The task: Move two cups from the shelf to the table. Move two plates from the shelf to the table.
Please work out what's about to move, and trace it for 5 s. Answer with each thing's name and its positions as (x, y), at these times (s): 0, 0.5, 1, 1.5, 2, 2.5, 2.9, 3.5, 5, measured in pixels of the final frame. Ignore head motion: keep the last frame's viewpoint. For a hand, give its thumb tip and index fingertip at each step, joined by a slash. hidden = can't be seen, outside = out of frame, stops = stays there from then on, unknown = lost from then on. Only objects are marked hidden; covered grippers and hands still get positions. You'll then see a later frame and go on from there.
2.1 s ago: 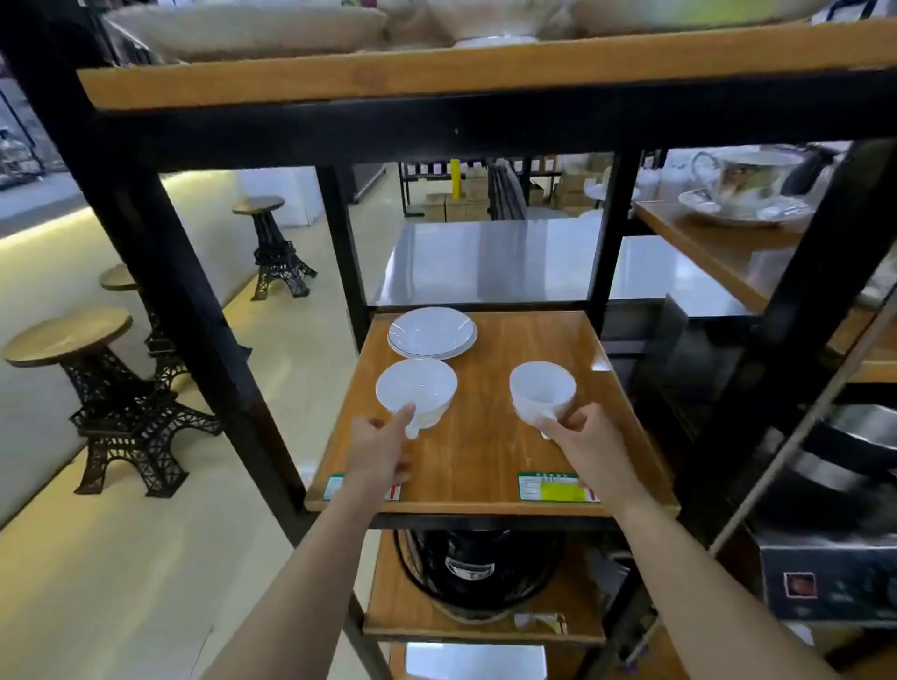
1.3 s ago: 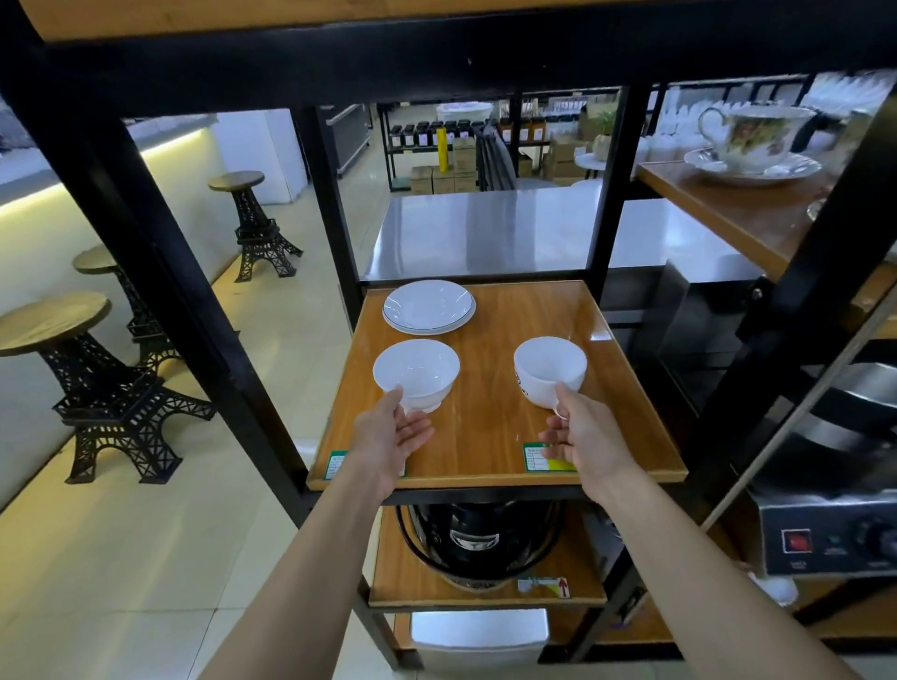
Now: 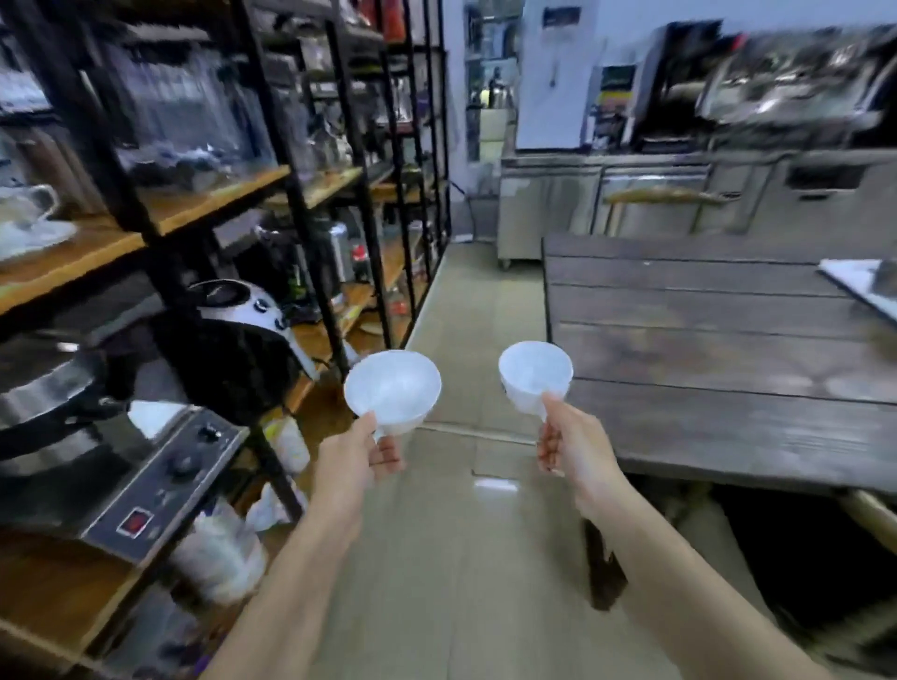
wide white cup: (392, 390) (604, 340) (644, 326) (650, 328) (644, 335) stops
small white cup with logo: (535, 374) (717, 354) (748, 331) (756, 336) (760, 343) stops
left hand: (374, 417)/(382, 419) (586, 354)/(597, 366) (631, 328)/(632, 338) (638, 346)/(651, 355) (643, 349)/(634, 362) (643, 312)/(610, 310) (595, 302)/(557, 271) (8, 633)/outside unknown
right hand: (543, 397)/(543, 426) (721, 372)/(709, 386) (751, 345)/(750, 352) (755, 357)/(752, 358) (760, 360)/(750, 373) (767, 314)/(778, 320) (638, 306)/(645, 264) (124, 543)/(105, 422) outside

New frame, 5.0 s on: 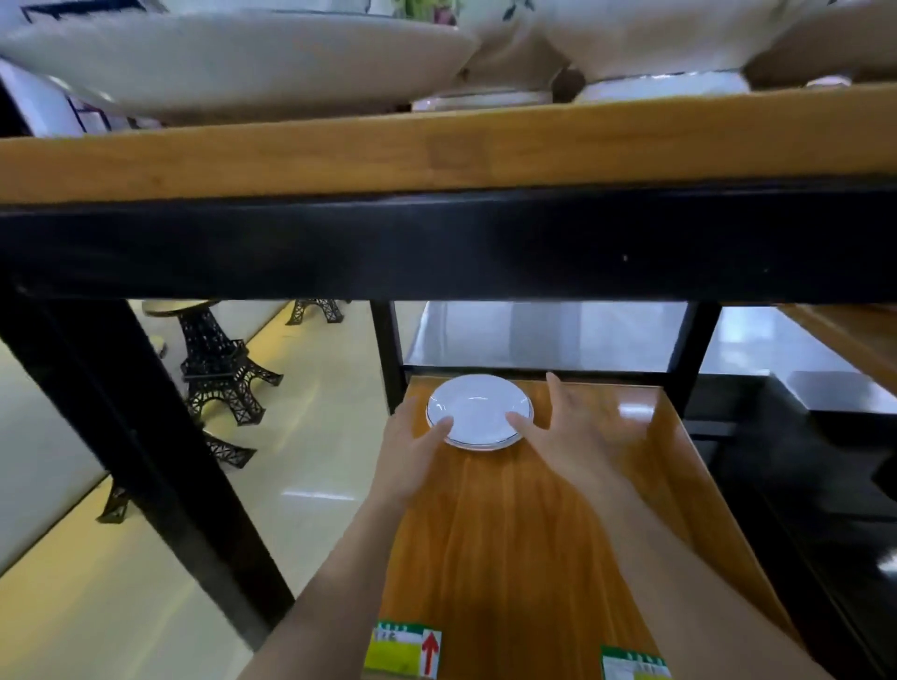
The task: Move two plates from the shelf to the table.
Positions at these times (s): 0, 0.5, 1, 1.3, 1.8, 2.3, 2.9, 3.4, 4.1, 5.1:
white saucer with dark rim: (479, 408) (479, 417) (488, 418) (503, 452) (598, 642) hidden hidden hidden hidden hidden
plain white saucer: (481, 447) (487, 457) (493, 467) (510, 515) outside hidden hidden hidden hidden hidden
left hand: (454, 410)/(434, 392) (438, 395)/(447, 392) (486, 426)/(449, 418) (485, 455)/(454, 428) (555, 609)/(517, 541) unknown
right hand: (504, 411)/(550, 369) (506, 411)/(518, 415) (510, 425)/(525, 409) (530, 451)/(543, 428) (652, 649)/(697, 573) unknown

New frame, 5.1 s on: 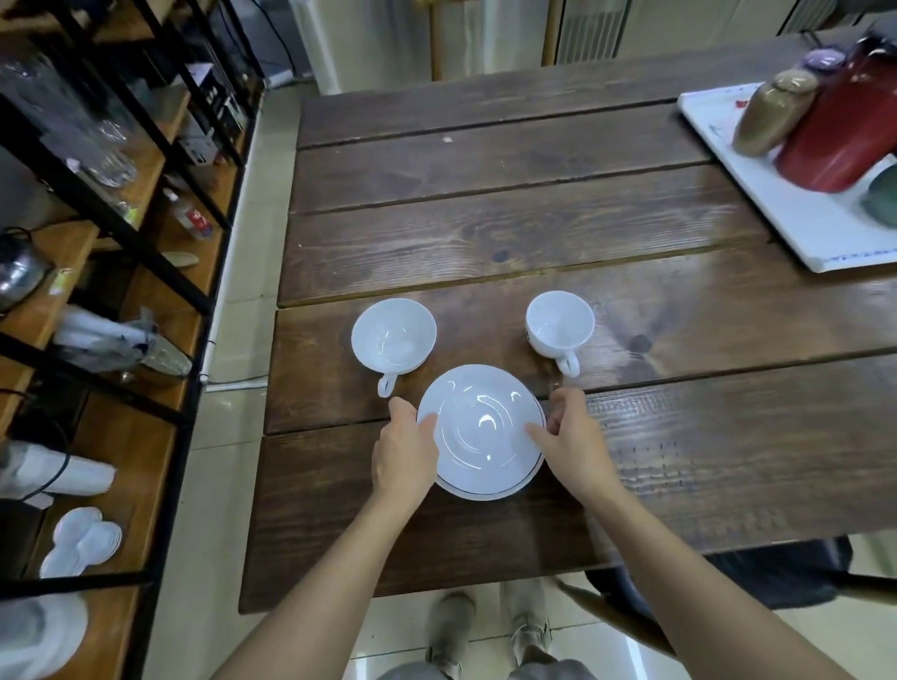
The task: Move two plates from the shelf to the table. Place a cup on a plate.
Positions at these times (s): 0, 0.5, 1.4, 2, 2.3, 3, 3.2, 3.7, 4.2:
small white cup with logo: (559, 325) (559, 325) (559, 325) (559, 325) (559, 324) (658, 379) (661, 394) stops
white saucer with dark rim: (481, 429) (556, 427) (649, 415) (644, 427) stops
left hand: (428, 409)/(417, 421) (497, 414)/(487, 426) (586, 413)/(586, 399) (519, 301)/(501, 304) (537, 305)/(552, 310) (627, 341)/(627, 365) (632, 357)/(630, 382) (624, 343)/(624, 364) (371, 307)/(322, 287)
right hand: (528, 422)/(543, 402) (611, 415)/(607, 410) (699, 405)/(699, 410) (610, 286)/(602, 293) (584, 279)/(550, 309) (700, 331)/(662, 365) (697, 349)/(665, 379) (701, 345)/(694, 381) (473, 283)/(480, 288)

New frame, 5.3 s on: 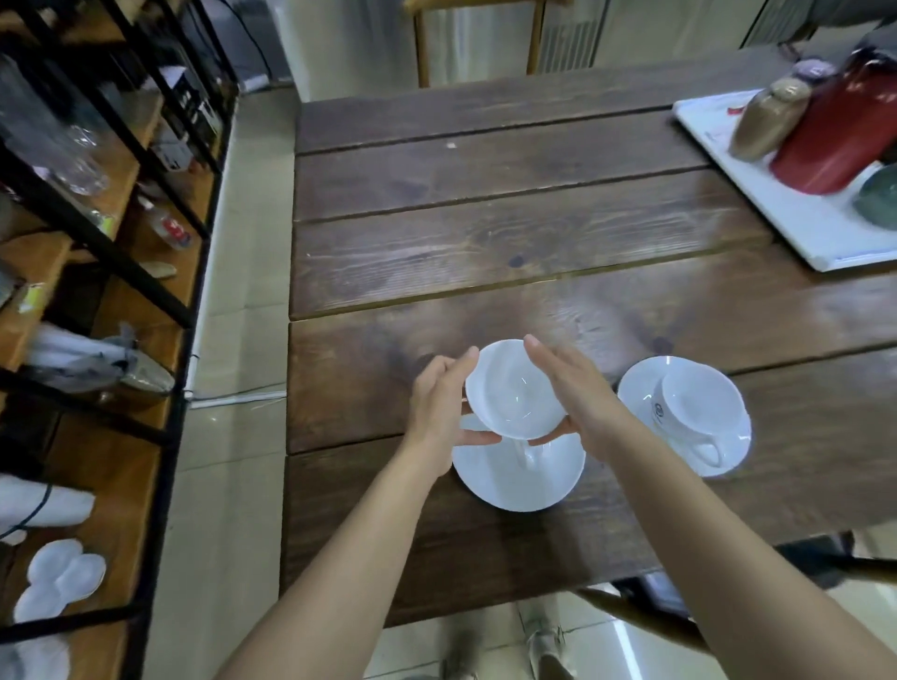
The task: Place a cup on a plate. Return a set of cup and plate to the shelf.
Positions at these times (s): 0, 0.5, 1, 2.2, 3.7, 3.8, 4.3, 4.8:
wide white cup: (516, 390) (514, 428) (514, 426) outside hidden hidden hidden hidden
plain white saucer: (519, 465) (519, 465) (519, 465) outside hidden hidden hidden hidden
left hand: (477, 350)/(480, 371) (482, 397)/(474, 409) (482, 408)/(433, 407) outside unknown
right hand: (524, 336)/(520, 353) (516, 376)/(517, 385) (545, 388)/(559, 413) outside/(280, 606) unknown

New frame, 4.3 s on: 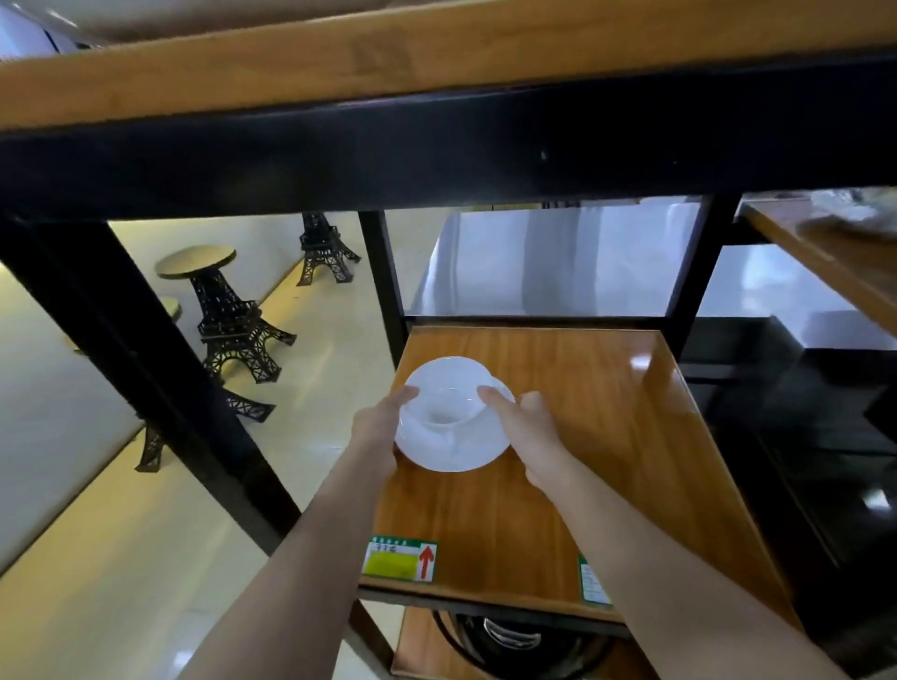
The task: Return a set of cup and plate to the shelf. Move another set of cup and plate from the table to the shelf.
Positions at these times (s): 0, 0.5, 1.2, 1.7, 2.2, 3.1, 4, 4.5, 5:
left hand: (423, 388)/(409, 399) (422, 382)/(405, 398) (451, 459)/(408, 414) outside unknown
right hand: (478, 385)/(495, 398) (476, 384)/(491, 404) (534, 475)/(579, 392) outside unknown

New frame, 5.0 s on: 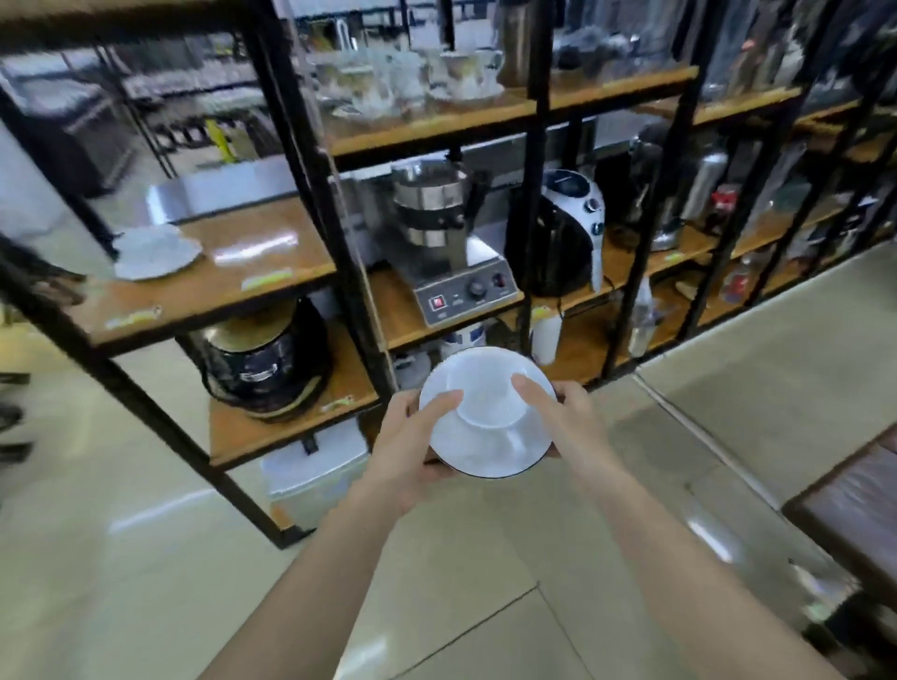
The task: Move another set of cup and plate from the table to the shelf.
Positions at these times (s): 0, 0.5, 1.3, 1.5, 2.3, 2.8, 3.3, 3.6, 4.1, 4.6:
wide white cup: (147, 243) (147, 243) (147, 243) (147, 243) (147, 243) (147, 243) (147, 243) (152, 240) (167, 255) (169, 258)
small white cup with logo: (489, 391) (290, 318) (252, 221) stops
white saucer with dark rim: (489, 435) (298, 347) (258, 241) (263, 235) stops
plain white saucer: (158, 259) (158, 259) (158, 259) (158, 259) (158, 259) (158, 259) (158, 259) (162, 257) (177, 274) (179, 278)
left hand: (464, 394)/(442, 395) (261, 316)/(262, 322) (231, 213)/(229, 229) (237, 208)/(236, 226) (206, 185)/(234, 203) (183, 176)/(199, 192) (89, 220)/(114, 238) (91, 221)/(111, 238) (131, 263)/(111, 264) (135, 278)/(126, 268)
right hand: (514, 373)/(529, 380) (309, 301)/(334, 313) (260, 202)/(285, 221) (266, 200)/(293, 217) (275, 187)/(278, 206) (257, 175)/(270, 180) (164, 197)/(162, 210) (164, 201)/(165, 212) (193, 249)/(210, 250) (198, 258)/(207, 250)

